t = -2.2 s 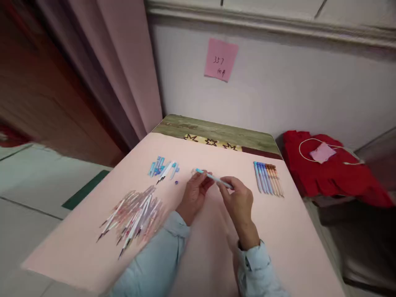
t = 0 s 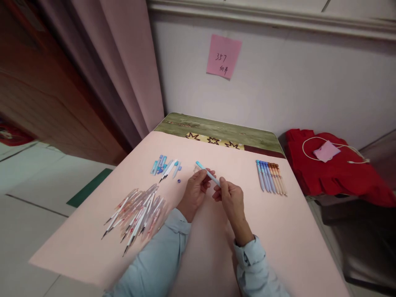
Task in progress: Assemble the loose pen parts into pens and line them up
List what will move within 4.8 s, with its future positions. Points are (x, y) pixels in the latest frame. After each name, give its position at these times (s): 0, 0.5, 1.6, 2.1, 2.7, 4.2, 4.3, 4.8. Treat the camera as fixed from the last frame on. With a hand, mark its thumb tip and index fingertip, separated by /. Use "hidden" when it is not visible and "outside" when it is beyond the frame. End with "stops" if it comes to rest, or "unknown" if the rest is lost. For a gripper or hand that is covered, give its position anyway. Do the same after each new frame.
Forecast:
light blue pen with turquoise top: (210, 175) (208, 174) (208, 180) (206, 182) (204, 183) (218, 182) (217, 184) (210, 197)
left hand: (206, 171)/(209, 171) (208, 172)/(211, 173) (201, 169)/(202, 168) (200, 168)/(204, 172) (200, 170)/(204, 174) (223, 183)/(219, 184) (221, 182)/(218, 183) (208, 184)/(206, 186)
right hand: (223, 177)/(215, 191) (215, 181)/(210, 189) (210, 187)/(210, 190) (207, 187)/(205, 189) (206, 188)/(201, 195) (222, 193)/(217, 197) (221, 195)/(215, 195) (213, 205)/(210, 204)

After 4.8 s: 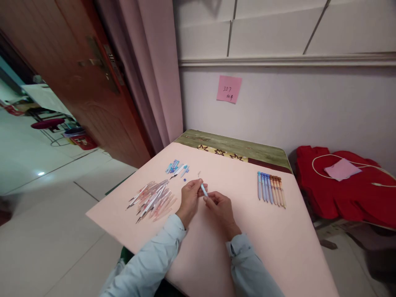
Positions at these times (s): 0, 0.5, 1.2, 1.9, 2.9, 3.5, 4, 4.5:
light blue pen with turquoise top: (204, 191) (206, 193) (207, 187) (213, 180) (218, 181) (217, 181) (216, 180) (214, 181)
left hand: (203, 180)/(202, 183) (206, 181)/(204, 185) (206, 179)/(209, 184) (189, 161)/(189, 156) unknown
right hand: (205, 198)/(205, 199) (208, 196)/(206, 203) (209, 194)/(208, 199) (213, 190)/(212, 193) (219, 189)/(216, 193) (217, 189)/(214, 193) stops

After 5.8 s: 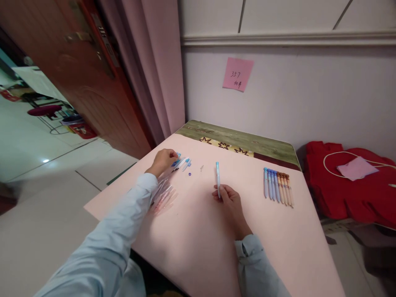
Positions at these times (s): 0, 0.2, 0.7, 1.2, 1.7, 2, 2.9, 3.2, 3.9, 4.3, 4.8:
light blue pen with turquoise top: (218, 179) (218, 179) (218, 178) (225, 174) (213, 176) stops
small turquoise pen cap: (187, 160) (187, 160) (188, 160) (213, 163) (203, 161) (203, 162) (206, 164) (206, 164) (204, 163) (206, 162) (207, 160)
left hand: (175, 159)/(177, 159) (182, 160)/(185, 159) (185, 162)/(189, 161) (211, 163)/(211, 163) (202, 161)/(204, 163) (202, 160)/(203, 163) (206, 162)/(205, 165) (205, 161)/(204, 164) (203, 162)/(204, 162) (204, 162)/(206, 162) (213, 167)/(207, 161)
right hand: (220, 187)/(215, 189) (220, 186)/(215, 189) (221, 185)/(215, 187) (226, 184)/(224, 184) (220, 188)/(218, 187) stops

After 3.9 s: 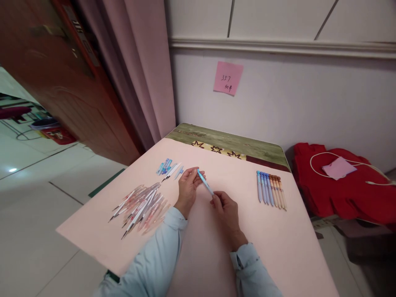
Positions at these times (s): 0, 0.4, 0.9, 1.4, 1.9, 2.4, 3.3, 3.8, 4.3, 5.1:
light blue pen with turquoise top: (207, 185) (207, 184) (208, 183) (204, 182) (206, 182) (202, 186) (251, 175) (253, 177) (255, 177) (256, 186)
left hand: (197, 170)/(197, 169) (199, 170)/(200, 169) (207, 175)/(201, 169) (202, 173)/(194, 167) (208, 174)/(200, 166) (196, 170)/(196, 169) (217, 179)/(216, 179) stops
right hand: (215, 196)/(212, 195) (215, 195)/(213, 195) (215, 195)/(212, 195) (213, 196)/(214, 193) (215, 198)/(213, 197) (211, 200)/(209, 201) (258, 188)/(255, 189) (259, 189)/(257, 191) (261, 189)/(259, 191) (294, 183)/(289, 187)

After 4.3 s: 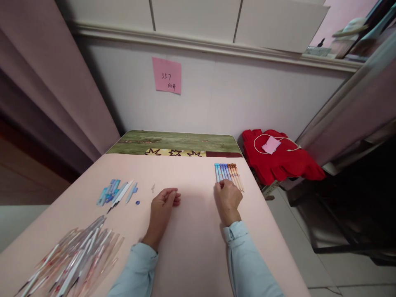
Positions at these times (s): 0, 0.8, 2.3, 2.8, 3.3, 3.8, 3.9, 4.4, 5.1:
light blue pen with turquoise top: (217, 173) (219, 181) stops
pale blue pen barrel: (131, 194) (131, 194) (131, 194) (131, 194) (131, 194) hidden hidden hidden (131, 204)
left hand: (176, 191)/(177, 191) (178, 191)/(178, 191) (11, 266)/outside (6, 269)/outside (61, 229)/(60, 228) (130, 205)/(131, 199) (130, 203)/(134, 197) (134, 199)/(139, 195) (127, 203)/(127, 202)
right hand: (221, 184)/(221, 186) (243, 172)/(241, 176) unknown

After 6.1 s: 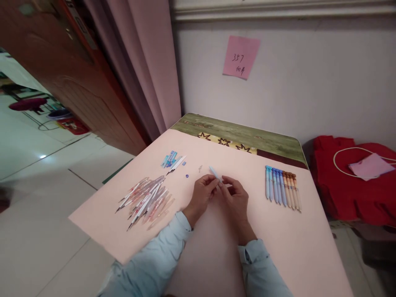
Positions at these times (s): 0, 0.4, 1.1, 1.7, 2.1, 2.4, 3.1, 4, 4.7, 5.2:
pale blue pen barrel: (216, 175) (216, 178) (222, 179) (221, 179) (221, 179) (220, 180) (214, 182) (219, 178) (234, 180) (233, 182)
white pen refill: (177, 164) (177, 164) (177, 164) (179, 162) (182, 164) (185, 154) (201, 161) (215, 168) (228, 173) (227, 174)
left hand: (221, 180)/(218, 182) (222, 182)/(219, 184) (177, 166)/(178, 166) (177, 167)/(176, 166) (177, 170)/(179, 168) (185, 162)/(185, 162) (208, 167)/(206, 165) (207, 164)/(215, 166) (223, 188)/(224, 190) (160, 163)/(159, 163)
right hand: (222, 184)/(223, 178) (221, 185)/(221, 181) (223, 185)/(222, 182) (222, 186)/(221, 182) (223, 186)/(221, 182) (222, 186)/(220, 182) (219, 189)/(215, 185) (220, 185)/(219, 182) (240, 185)/(238, 184) (239, 184)/(237, 183)

